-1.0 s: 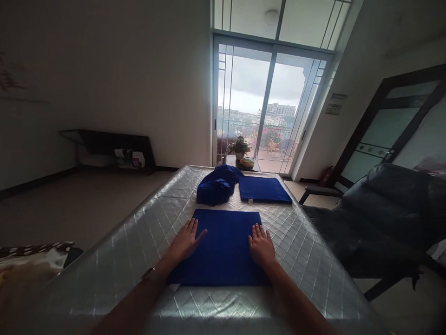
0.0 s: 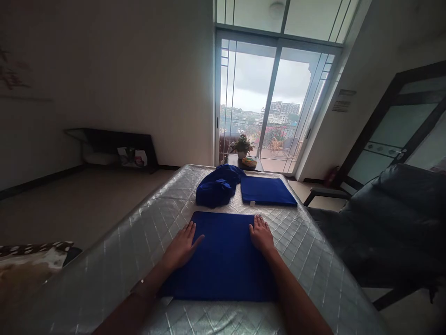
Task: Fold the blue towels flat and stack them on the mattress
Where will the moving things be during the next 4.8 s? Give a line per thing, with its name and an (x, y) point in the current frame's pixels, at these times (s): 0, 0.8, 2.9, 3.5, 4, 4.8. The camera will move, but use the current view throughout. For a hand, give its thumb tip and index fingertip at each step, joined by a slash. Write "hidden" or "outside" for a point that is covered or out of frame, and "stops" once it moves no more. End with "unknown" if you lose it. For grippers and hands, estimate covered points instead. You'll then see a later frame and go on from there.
left hand: (203, 237)/(195, 225) (253, 229)/(252, 219) (219, 215)/(209, 209) (237, 223)/(233, 214) unknown

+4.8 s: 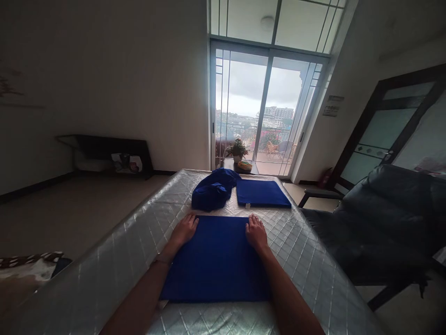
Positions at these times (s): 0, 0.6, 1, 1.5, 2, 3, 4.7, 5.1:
blue folded towel: (219, 256) (219, 255) (219, 256) (219, 253) (219, 251) (212, 322) (224, 264) (225, 260)
left hand: (198, 220)/(196, 215) (190, 216)/(191, 216) (191, 217)/(191, 215) (192, 211)/(190, 210) (180, 208)/(181, 201) (113, 227)/(104, 218) (197, 216)/(195, 216) (198, 217)/(197, 215)
right hand: (248, 224)/(250, 215) (257, 219)/(258, 217) (256, 218)/(255, 216) (259, 208)/(256, 206) (266, 202)/(268, 202) (337, 243)/(345, 245) (262, 217)/(263, 215) (260, 219)/(260, 215)

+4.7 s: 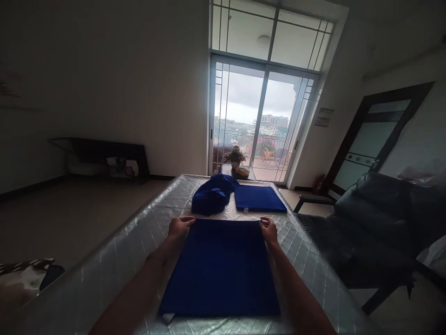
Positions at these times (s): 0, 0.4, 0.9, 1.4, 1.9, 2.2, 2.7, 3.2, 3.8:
left hand: (198, 220)/(196, 219) (198, 220)/(197, 219) (201, 219)/(202, 218) (213, 231)/(211, 222) (213, 232)/(210, 222) (228, 230)/(222, 222) (242, 235)/(240, 226) (213, 231)/(208, 222) (213, 232)/(207, 222)
right hand: (259, 221)/(260, 219) (258, 223)/(257, 219) (249, 229)/(251, 222) stops

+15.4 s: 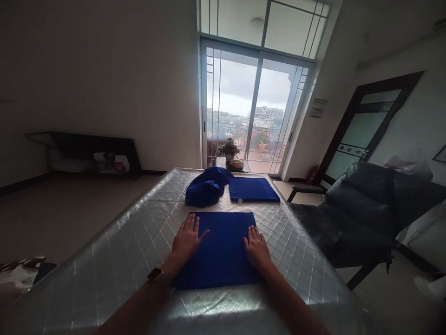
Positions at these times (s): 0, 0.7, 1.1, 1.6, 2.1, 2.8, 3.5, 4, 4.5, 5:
left hand: (210, 231)/(199, 218) (215, 254)/(212, 237) (198, 260)/(193, 241) (247, 278)/(246, 252) (189, 278)/(190, 255) (188, 283)/(180, 262) (232, 257)/(233, 236) (203, 257)/(199, 238) (205, 254)/(200, 237) (249, 223)/(243, 216)

